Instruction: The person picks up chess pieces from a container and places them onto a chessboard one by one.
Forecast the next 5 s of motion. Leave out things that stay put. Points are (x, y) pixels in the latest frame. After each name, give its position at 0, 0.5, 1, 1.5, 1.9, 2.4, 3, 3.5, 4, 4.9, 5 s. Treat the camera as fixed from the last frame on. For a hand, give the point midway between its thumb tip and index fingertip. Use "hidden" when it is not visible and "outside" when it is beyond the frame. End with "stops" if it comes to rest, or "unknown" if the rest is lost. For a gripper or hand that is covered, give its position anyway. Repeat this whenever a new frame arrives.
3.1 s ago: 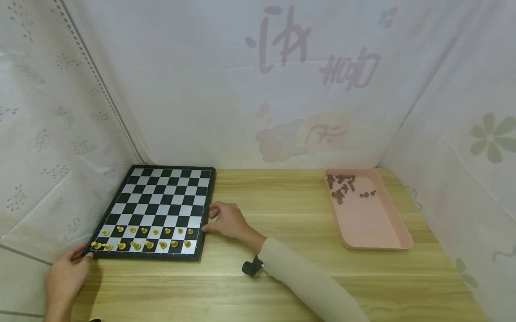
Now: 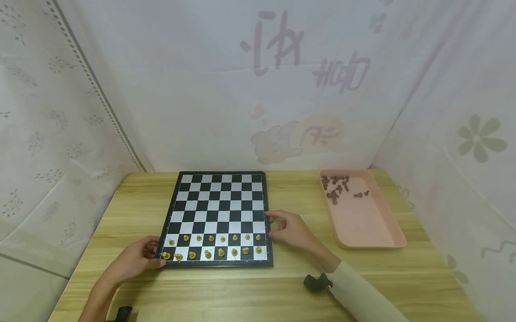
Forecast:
black and white chessboard: (218, 216) (233, 215) (245, 214) (254, 213) stops
left hand: (171, 252) (187, 252) (203, 254) (214, 254) (217, 253) (213, 243) (214, 226) (212, 218) (214, 211) stops
right hand: (275, 224) (290, 224) (304, 223) (314, 223) (317, 222) (317, 222) (317, 222) (324, 214) (344, 185) (341, 180) (340, 182)

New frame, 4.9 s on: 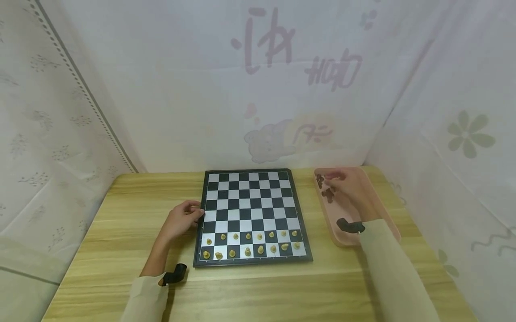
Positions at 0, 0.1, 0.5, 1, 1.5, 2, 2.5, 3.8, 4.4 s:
dark brown chess rook: hidden hidden hidden hidden (320, 181) (320, 181) (320, 181) (314, 176) (290, 168)
right hand: (335, 179) (335, 180) (331, 184) (331, 186) (331, 186) (330, 186) (330, 186) (323, 175) (299, 169)

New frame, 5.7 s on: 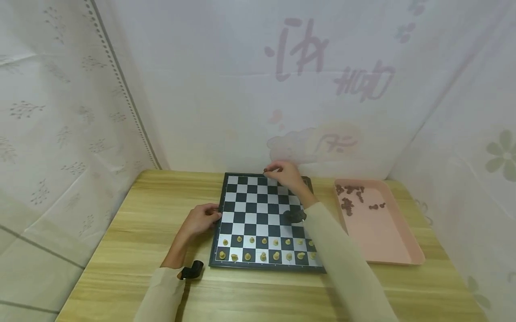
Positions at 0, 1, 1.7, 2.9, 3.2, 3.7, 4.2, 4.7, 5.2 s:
dark brown chess rook: (266, 171) (240, 177) (234, 178) stops
right hand: (274, 173) (249, 177) (243, 178) (251, 182) (262, 184) (289, 187) (325, 188) (355, 199) (361, 212)

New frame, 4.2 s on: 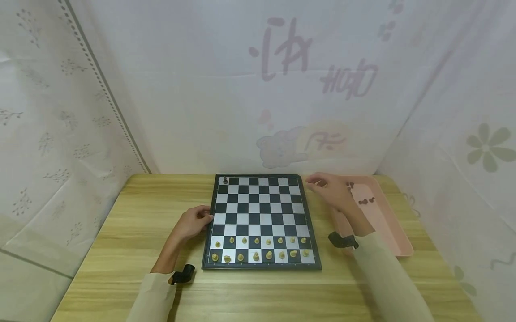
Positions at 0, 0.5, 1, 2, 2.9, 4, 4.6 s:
dark brown chess knight: hidden (339, 207) (339, 207) (340, 204) (339, 200) (314, 184) (288, 180)
right hand: (316, 183) (346, 192) (352, 205) (351, 205) (352, 200) (323, 184) (298, 180)

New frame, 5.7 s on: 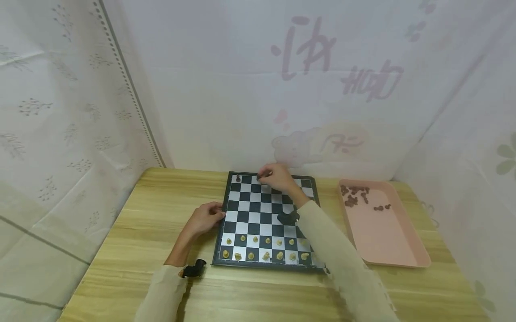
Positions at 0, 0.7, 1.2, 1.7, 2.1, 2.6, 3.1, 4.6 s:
black and white chessboard: (271, 218) (271, 218) (271, 218) (271, 218) (271, 218) (271, 218) (271, 221) (274, 233)
dark brown chess knight: (259, 176) (247, 177) (249, 181) stops
left hand: (232, 211) (232, 211) (232, 211) (232, 211) (232, 212) (232, 210) (231, 213) (233, 227)
right hand: (268, 178) (257, 178) (258, 179) (274, 178) (300, 182) (324, 191) (327, 202) (359, 196)

